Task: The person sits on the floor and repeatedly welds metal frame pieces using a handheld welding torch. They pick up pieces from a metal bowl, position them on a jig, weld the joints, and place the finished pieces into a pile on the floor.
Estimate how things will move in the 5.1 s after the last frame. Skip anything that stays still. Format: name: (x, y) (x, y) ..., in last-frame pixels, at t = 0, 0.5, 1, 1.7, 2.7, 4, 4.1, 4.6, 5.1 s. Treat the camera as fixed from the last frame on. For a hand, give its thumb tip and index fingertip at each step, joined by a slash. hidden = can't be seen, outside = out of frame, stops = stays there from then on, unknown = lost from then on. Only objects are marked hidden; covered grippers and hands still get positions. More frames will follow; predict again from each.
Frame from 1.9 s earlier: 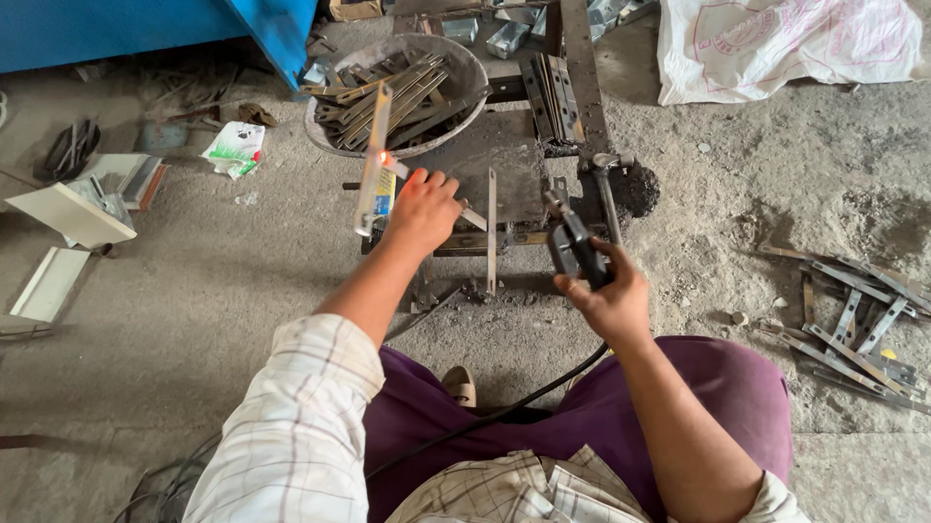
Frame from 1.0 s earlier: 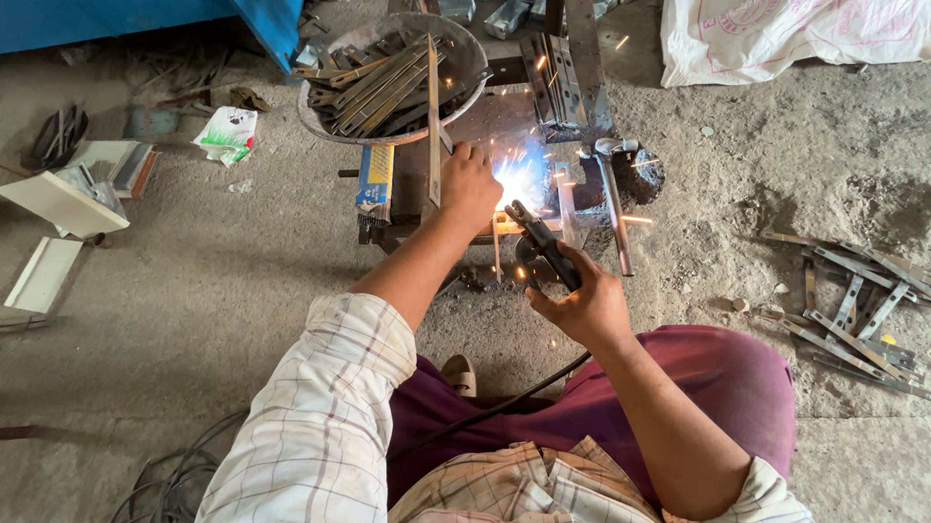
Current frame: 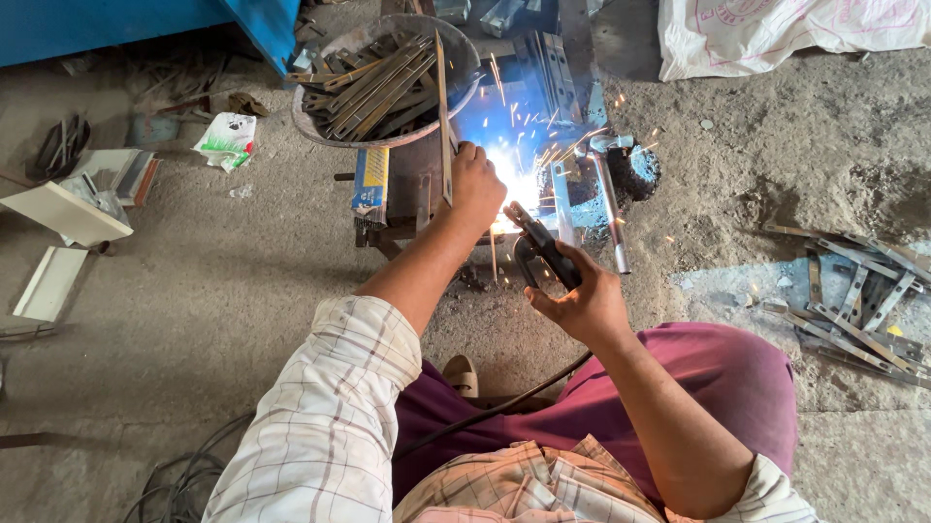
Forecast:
black welding electrode holder: (543, 247) (577, 233) (858, 372) (850, 456) stops
welded H-shaped metal frame: (467, 171) (463, 171) (443, 246) (863, 284) stops
left hand: (486, 186)/(484, 185) (474, 191)/(471, 183) (480, 267)/(494, 250) (649, 338)/(658, 306) (543, 341)/(552, 317) (556, 335)/(552, 324) (554, 333)/(545, 328) (484, 252)/(493, 247) (502, 269)/(510, 250)
right hand: (529, 294)/(558, 245) (561, 262)/(592, 222) (881, 384)/(839, 368) outside (413, 181)/(421, 166) (396, 155)/(389, 132) (413, 148)/(398, 135) (417, 99)/(424, 94) (523, 212)/(534, 222)

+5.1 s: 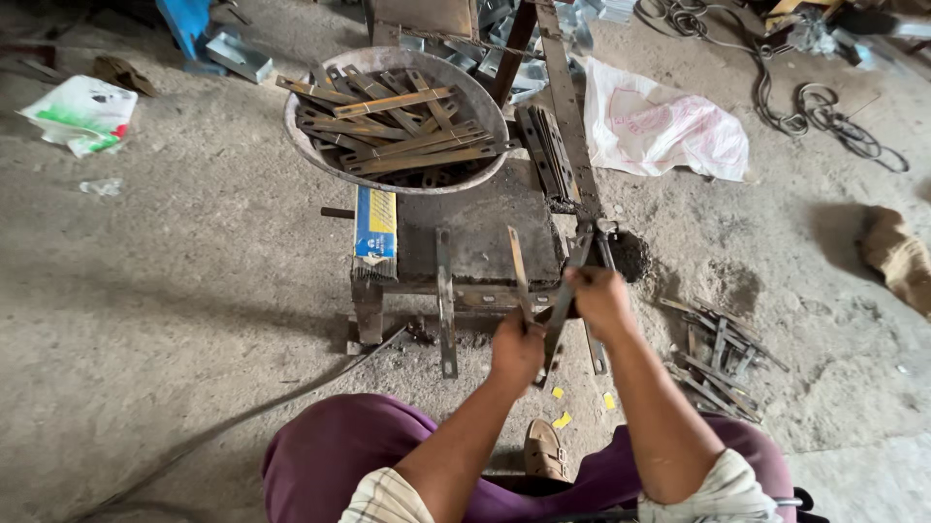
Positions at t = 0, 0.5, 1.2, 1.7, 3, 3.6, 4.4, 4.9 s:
flat slotted steel strip: (521, 279) (444, 275) (445, 292) (443, 292) (437, 288) (438, 290) stops
flat slotted steel strip: (564, 305) (600, 331) (592, 319) (593, 317) (591, 310) (590, 309) (576, 299) (575, 298)
left hand: (537, 321)/(535, 302) (447, 309)/(428, 275) (444, 328)/(432, 293) (445, 324)/(427, 291) (442, 315)/(421, 287) (441, 315)/(425, 285) (425, 298)/(400, 282) (421, 296)/(399, 281)
right hand: (572, 273)/(570, 282) (589, 337)/(577, 317) (584, 329)/(577, 306) (587, 324)/(577, 304) (583, 322)/(587, 312) (583, 320)/(586, 309) (563, 313)/(572, 296) (562, 314)/(569, 298)

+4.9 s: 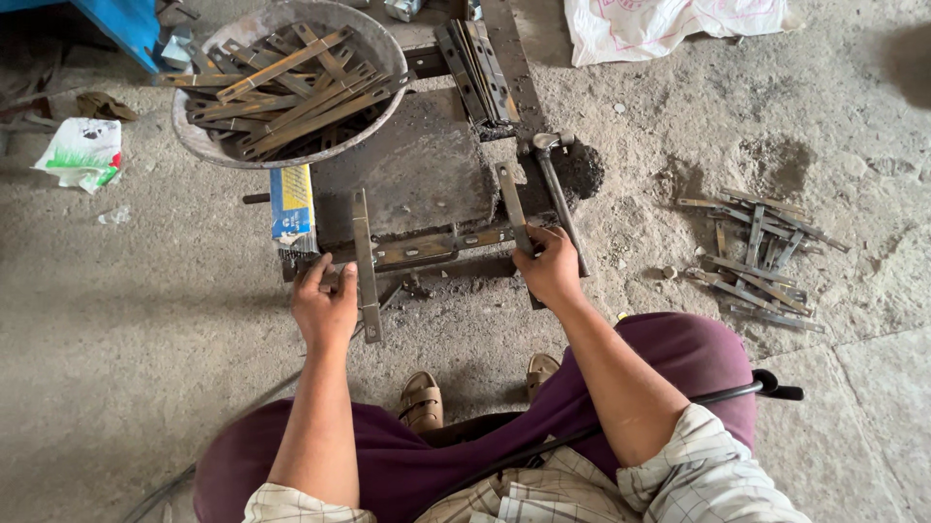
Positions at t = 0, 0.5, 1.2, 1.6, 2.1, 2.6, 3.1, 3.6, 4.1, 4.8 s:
dark perforated steel crossbar: hidden hidden hidden hidden hidden hidden (451, 87) (460, 104) (550, 287) (448, 239)
left hand: (353, 268)/(330, 257) (350, 270)/(331, 260) (349, 267)/(332, 254) (374, 254)/(357, 236) (372, 254)/(353, 239) (447, 202)/(436, 192) (458, 132)/(452, 131) (450, 150)/(453, 154) (495, 339)/(487, 320) (433, 250)/(450, 228)
right hand: (517, 252)/(527, 232) (517, 251)/(526, 230) (514, 249)/(531, 247) (506, 312)/(551, 315) (504, 311)/(550, 315) (529, 262)/(543, 267) (532, 261)/(540, 269) (541, 249)/(542, 253) (574, 245)/(557, 232) (618, 224)/(612, 225)

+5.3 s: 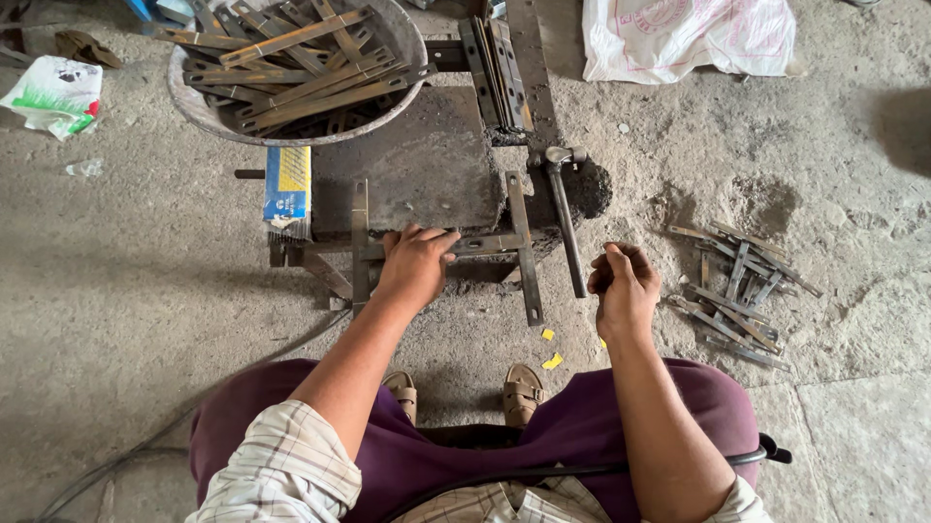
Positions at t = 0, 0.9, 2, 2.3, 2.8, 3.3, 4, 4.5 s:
black welding electrode holder: (774, 450) (774, 450) (774, 450) (774, 450) (774, 450) (842, 365) (617, 312) (610, 311)
left hand: (439, 254)/(454, 239) (402, 259)/(425, 215) (385, 263)/(400, 208) (378, 256)/(402, 207) (462, 280)/(472, 239) (458, 279)/(468, 238) (458, 285)/(460, 238) (458, 286)/(459, 236)
right hand: (613, 249)/(609, 250) (598, 250)/(597, 238) (513, 261)/(493, 219) (509, 273)/(507, 205) (782, 432)/(804, 443) (827, 369)/(807, 352) (567, 330)/(619, 286) (563, 327)/(611, 283)

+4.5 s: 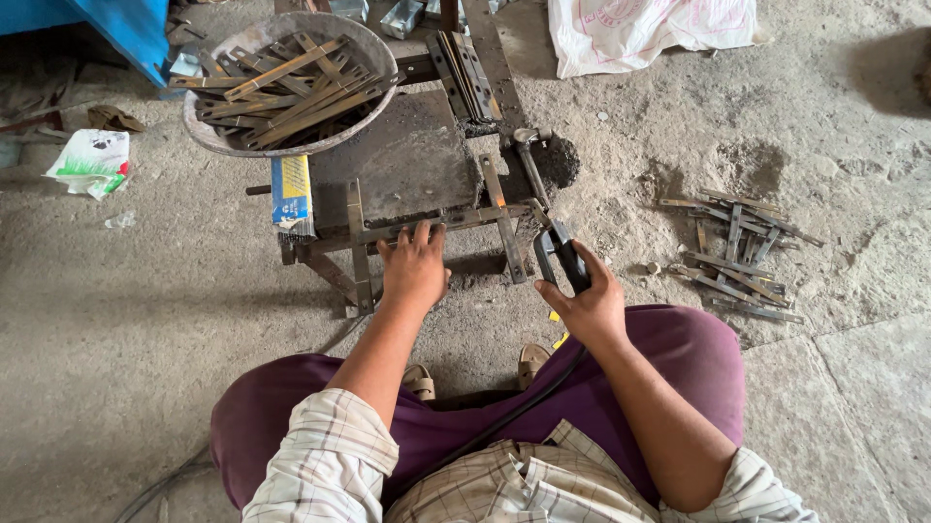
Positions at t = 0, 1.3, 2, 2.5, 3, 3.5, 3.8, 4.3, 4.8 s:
black welding electrode holder: (561, 253) (562, 251) (558, 251) (555, 252) (558, 243) (421, 293) (329, 343) (316, 322) (290, 320)
dark perforated steel crossbar: (431, 227) (432, 222) (431, 222) (430, 221) (426, 219) (432, 234) (448, 239) (439, 235) (430, 237)
left hand: (444, 272)/(438, 226) (448, 267)/(440, 220) (447, 268)/(438, 219) (445, 267)/(437, 219) (436, 254)/(435, 214) (442, 272)/(439, 224) (451, 284)/(450, 237) (408, 277)/(426, 239) (395, 283)/(406, 251)
right hand: (537, 288)/(577, 243) (539, 284)/(574, 242) (538, 286)/(573, 242) (535, 288)/(571, 242) (559, 270)/(581, 243) (480, 315)/(474, 273) (381, 366)/(365, 336) (367, 337)/(357, 306) (362, 334)/(343, 305)

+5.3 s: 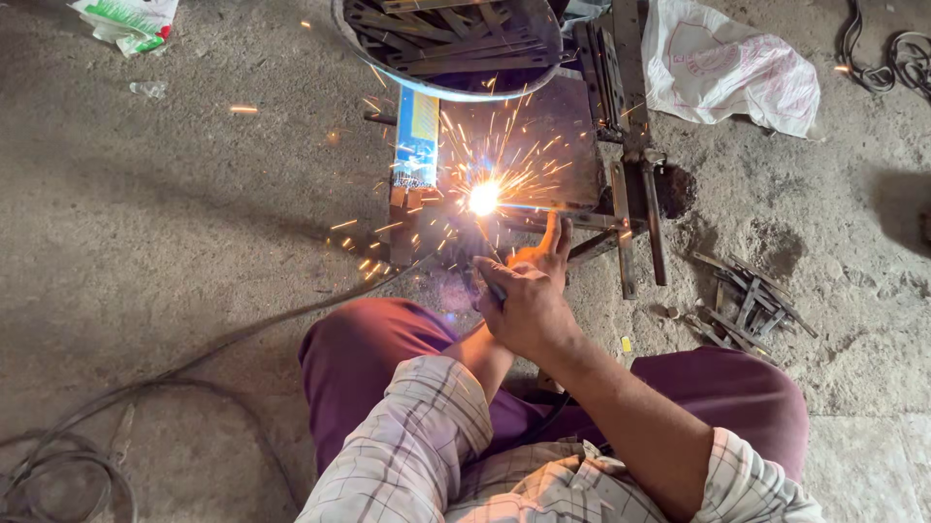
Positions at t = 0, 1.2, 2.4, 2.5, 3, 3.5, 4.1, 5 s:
black welding electrode holder: (484, 272) (556, 217) (635, 257) (626, 256) (625, 255) (627, 255) (624, 253) (683, 235)
flat slotted steel strip: hidden (476, 216) (540, 103) (532, 102) (560, 99) (566, 97) (564, 96) (623, 129)
flat slotted steel strip: (623, 231) (619, 221) (603, 222) (598, 218) (611, 228) (613, 229) (608, 227) (631, 234)
dark perforated steel crossbar: (553, 216) (544, 217) (554, 157) (549, 155) (568, 152) (571, 152) (567, 149) (597, 160)
left hand: (501, 244)/(518, 222) (538, 254)/(543, 221) (562, 167)/(563, 156) (556, 167)/(556, 154) (577, 169)/(576, 158) (579, 167)/(576, 159) (576, 168)/(573, 158) (583, 176)/(599, 176)
right hand: (486, 294)/(476, 258) (575, 257)/(580, 220) (619, 294)/(649, 252) (610, 298)/(641, 252) (608, 297)/(635, 251) (610, 296)/(633, 251) (608, 295)/(630, 251) (678, 256)/(675, 246)

